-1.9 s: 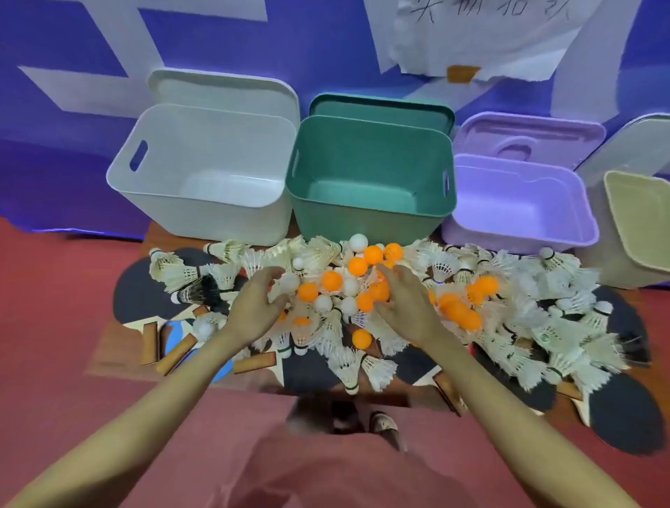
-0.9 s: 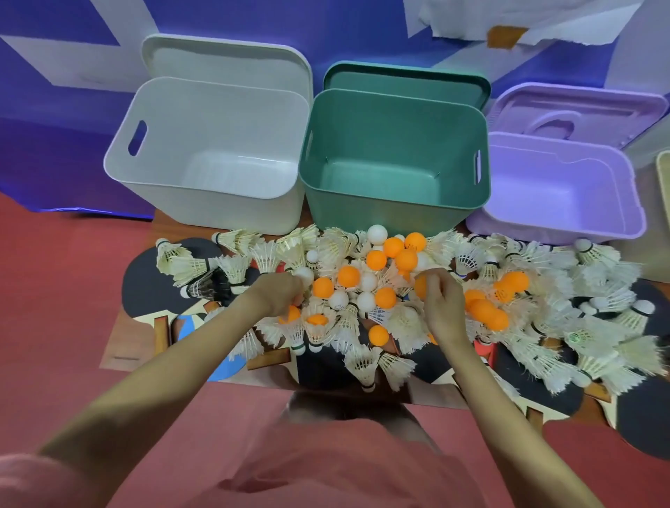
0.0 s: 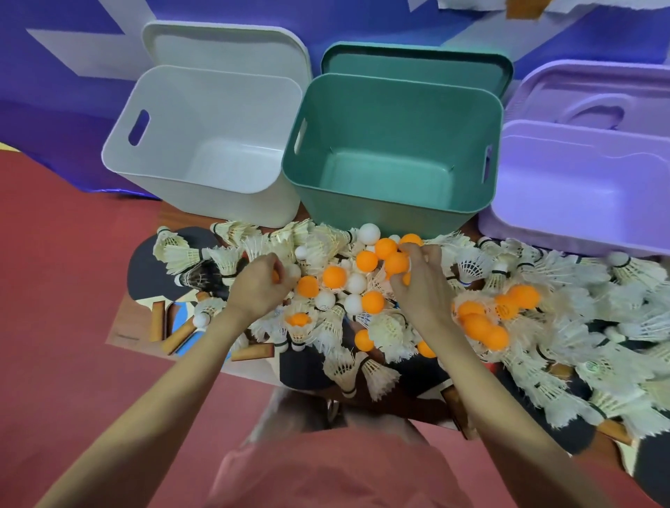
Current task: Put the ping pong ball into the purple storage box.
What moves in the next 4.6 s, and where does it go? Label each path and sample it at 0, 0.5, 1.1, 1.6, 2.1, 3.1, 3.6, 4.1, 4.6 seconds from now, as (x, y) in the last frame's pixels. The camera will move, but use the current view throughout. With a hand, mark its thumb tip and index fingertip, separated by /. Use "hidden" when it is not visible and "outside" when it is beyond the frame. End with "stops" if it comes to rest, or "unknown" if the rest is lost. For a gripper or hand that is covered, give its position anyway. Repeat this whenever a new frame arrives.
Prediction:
white ping pong ball: (292, 272) (292, 273) (344, 255) (413, 230) (570, 175) (603, 185) stops
orange ping pong ball: (276, 277) hidden hidden (396, 244) (447, 215) (520, 174) stops
orange ping pong ball: (406, 279) (404, 279) hidden hidden hidden (565, 190) stops
orange ping pong ball: (397, 264) (393, 267) (399, 290) (537, 286) (658, 197) outside stops
orange ping pong ball: (470, 312) (470, 312) (470, 312) (470, 312) (470, 312) (470, 312) (461, 310) (451, 307) hidden
orange ping pong ball: (495, 337) (495, 337) (495, 337) (495, 337) (495, 337) (495, 337) (495, 337) (494, 337) (540, 339)
left hand: (295, 273)/(280, 277) (297, 277)/(292, 256) (287, 275)/(280, 261) (422, 243)/(425, 221) (559, 181)/(565, 167) (527, 257)/(534, 255) (470, 345)/(486, 323) (452, 313)/(457, 302) (480, 312)/(482, 299)
right hand: (400, 269)/(403, 245) (383, 263)/(400, 254) (404, 284)/(402, 273) (532, 277)/(532, 266) (616, 200)/(631, 190) (599, 238)/(605, 224) (516, 347)/(524, 329) (494, 351)/(504, 316) (521, 334)/(543, 325)

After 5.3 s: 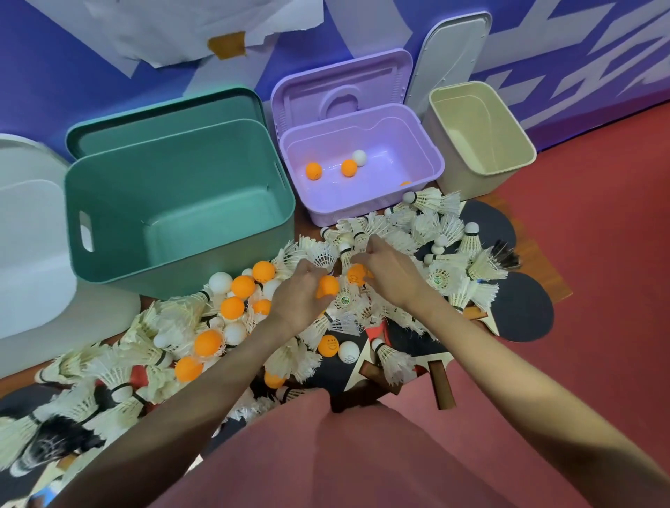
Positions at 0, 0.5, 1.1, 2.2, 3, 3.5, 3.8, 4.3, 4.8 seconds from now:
orange ping pong ball: hidden (297, 291) hidden (326, 168) stops
orange ping pong ball: (328, 286) (306, 279) (347, 176) (328, 193) stops
orange ping pong ball: (370, 275) (385, 224) (402, 166) (409, 180) hidden hidden hidden hidden hidden
orange ping pong ball: hidden hidden (393, 158) (374, 154) stops
orange ping pong ball: (356, 274) (356, 274) (356, 274) (367, 266) (368, 266) (386, 333) (389, 336) (393, 342) (398, 348)
orange ping pong ball: (314, 307) (314, 307) (314, 307) (314, 307) (316, 305) (315, 300) (292, 318) (296, 334) hidden
white ping pong ball: (349, 352) (349, 352) (349, 352) (349, 352) (349, 352) (349, 352) (350, 344) (347, 339) (383, 332)
left hand: (332, 293)/(326, 269) (316, 287)/(301, 274) (347, 188)/(340, 167) (322, 252)/(326, 240) (321, 308)/(319, 287) (317, 310)/(318, 284) (305, 328)/(296, 309) (305, 338)/(306, 331) (333, 347)/(331, 336)
right hand: (371, 272)/(359, 261) (375, 274)/(365, 270) (389, 164)/(401, 157) (375, 271)/(372, 264) (363, 276)/(367, 256) (372, 331)/(375, 330) (349, 353)/(351, 332) (366, 362)/(355, 345) (379, 345)/(389, 327)

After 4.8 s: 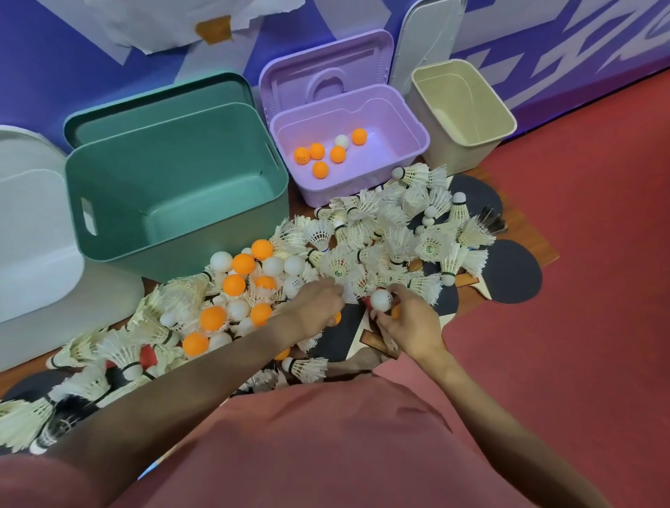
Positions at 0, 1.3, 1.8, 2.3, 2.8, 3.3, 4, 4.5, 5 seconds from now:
orange ping pong ball: (396, 311) hidden (350, 154) stops
orange ping pong ball: (335, 317) (337, 160) (322, 174) (322, 174) hidden hidden hidden hidden hidden
white ping pong ball: (381, 300) (364, 149) (331, 161) stops
white ping pong ball: (294, 265) hidden hidden hidden (275, 271) (209, 291) hidden hidden hidden
white ping pong ball: hidden hidden hidden hidden hidden (274, 266) (287, 265) (296, 265) (372, 168)
orange ping pong ball: (233, 285) (233, 285) (233, 285) (233, 285) (233, 285) (233, 285) (237, 284) (231, 281) (288, 209)
left hand: (334, 315)/(331, 306) (335, 165)/(331, 150) (335, 178)/(331, 166) (282, 287)/(301, 283) (278, 283)/(277, 258) (226, 299)/(210, 284) (233, 287)/(227, 279) (230, 288)/(214, 274) (297, 206)/(299, 207)
right hand: (377, 309)/(386, 292) (366, 152)/(373, 141) (363, 166)/(363, 150) (346, 250)/(337, 228) (330, 274)/(314, 251) (300, 278)/(295, 260) (285, 272)/(275, 253) (295, 269)/(295, 252) (368, 164)/(377, 171)

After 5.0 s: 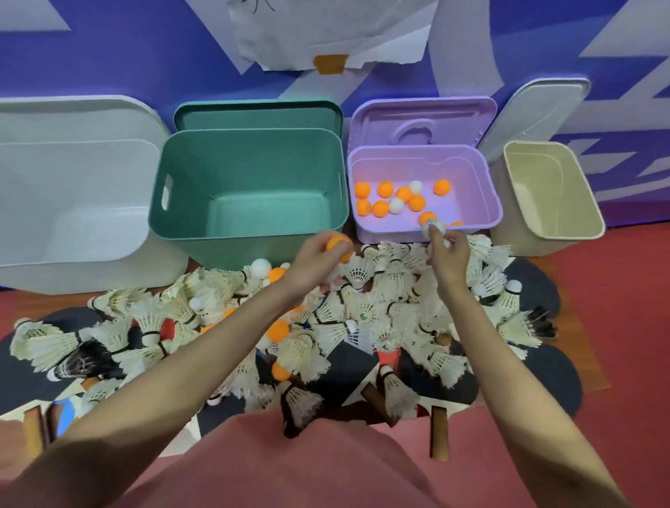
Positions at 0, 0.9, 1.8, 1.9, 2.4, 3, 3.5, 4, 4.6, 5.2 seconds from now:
white ping pong ball: (433, 228) (405, 206) stops
orange ping pong ball: (338, 247) (379, 201) hidden hidden hidden hidden hidden hidden hidden hidden
orange ping pong ball: (281, 371) (281, 371) (281, 371) (281, 371) (288, 371) (282, 363) (278, 357) (186, 356) hidden hidden
white ping pong ball: (262, 338) (262, 338) (262, 338) (262, 338) (262, 338) (262, 338) (262, 338) (262, 338) (262, 338) (306, 316)
left hand: (347, 247)/(349, 248) (371, 230)/(381, 207) (279, 372)/(273, 365) (283, 372)/(274, 369) (281, 371)/(275, 369) (285, 366)/(278, 374) (282, 361)/(266, 337) (197, 351)/(195, 353) (211, 364)/(203, 346) (204, 370)/(199, 358)
right hand: (430, 225)/(437, 233) (421, 231)/(426, 212) (321, 344)/(313, 317) (321, 345)/(314, 318) (315, 366)/(300, 334) (348, 341)/(346, 329) (338, 327)/(349, 298) (306, 358)/(288, 340) (273, 344)/(276, 336) (269, 342)/(268, 337)

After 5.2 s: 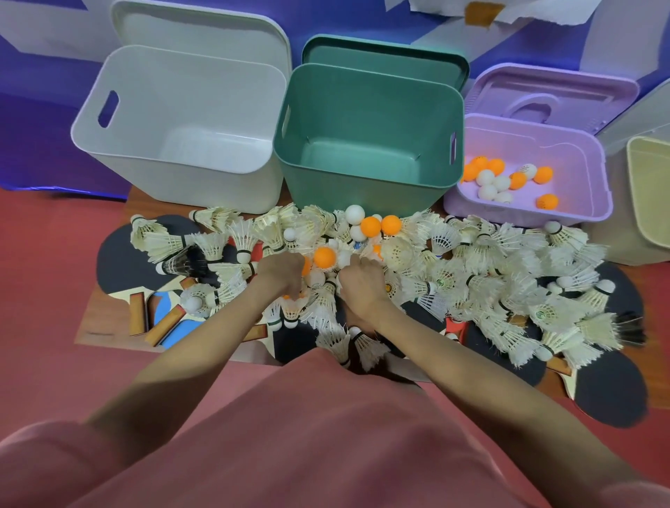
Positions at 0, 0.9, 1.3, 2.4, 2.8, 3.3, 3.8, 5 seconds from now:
orange ping pong ball: hidden (425, 247) (519, 177) hidden hidden hidden hidden hidden
orange ping pong ball: hidden (504, 256) (565, 199) hidden hidden hidden hidden hidden
white ping pong ball: (394, 267) (494, 242) (573, 185) (538, 192) hidden hidden hidden hidden
orange ping pong ball: (390, 225) (390, 225) (390, 225) (390, 225) (390, 233) (388, 243) hidden hidden
orange ping pong ball: (370, 226) (370, 226) (370, 226) (370, 226) (370, 226) (366, 229) (368, 241) (346, 226)
left hand: (291, 294)/(290, 282) (424, 253)/(415, 236) (507, 171)/(512, 155) (394, 201)/(401, 192) (342, 233)/(347, 228) (364, 234)/(367, 217) (366, 243)/(372, 231) (351, 236)/(354, 220)
right hand: (351, 284)/(350, 280) (483, 248)/(500, 246) (560, 194)/(579, 193) (434, 231)/(425, 213) (398, 230)/(386, 218) (387, 249)/(396, 238) (423, 258)/(428, 235) (449, 245)/(439, 227)

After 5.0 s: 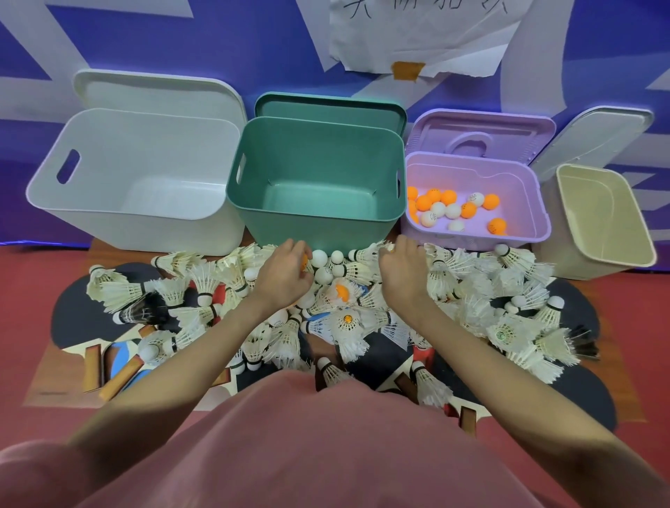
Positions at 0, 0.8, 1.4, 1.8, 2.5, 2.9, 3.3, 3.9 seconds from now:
orange ping pong ball: hidden (353, 286) (396, 276) (468, 243) hidden hidden hidden hidden
orange ping pong ball: (305, 262) (289, 271) (330, 266) (360, 262) hidden hidden hidden hidden
orange ping pong ball: (342, 292) (341, 290) (379, 272) (453, 230) (447, 221) stops
white ping pong ball: (306, 300) (306, 300) (344, 278) (374, 262) (449, 203) hidden hidden hidden
left hand: (306, 272)/(308, 256) (299, 274)/(295, 271) (299, 298)/(303, 288) (378, 280)/(369, 257) (448, 213)/(452, 197) (319, 252)/(324, 245) (268, 271)/(275, 258) (261, 253)/(267, 245)
right hand: (400, 274)/(390, 257) (343, 300)/(347, 293) (380, 278)/(387, 265) (451, 233)/(462, 233) (477, 216)/(489, 206) (363, 264)/(361, 248) (329, 269)/(332, 271) (327, 268)/(320, 270)

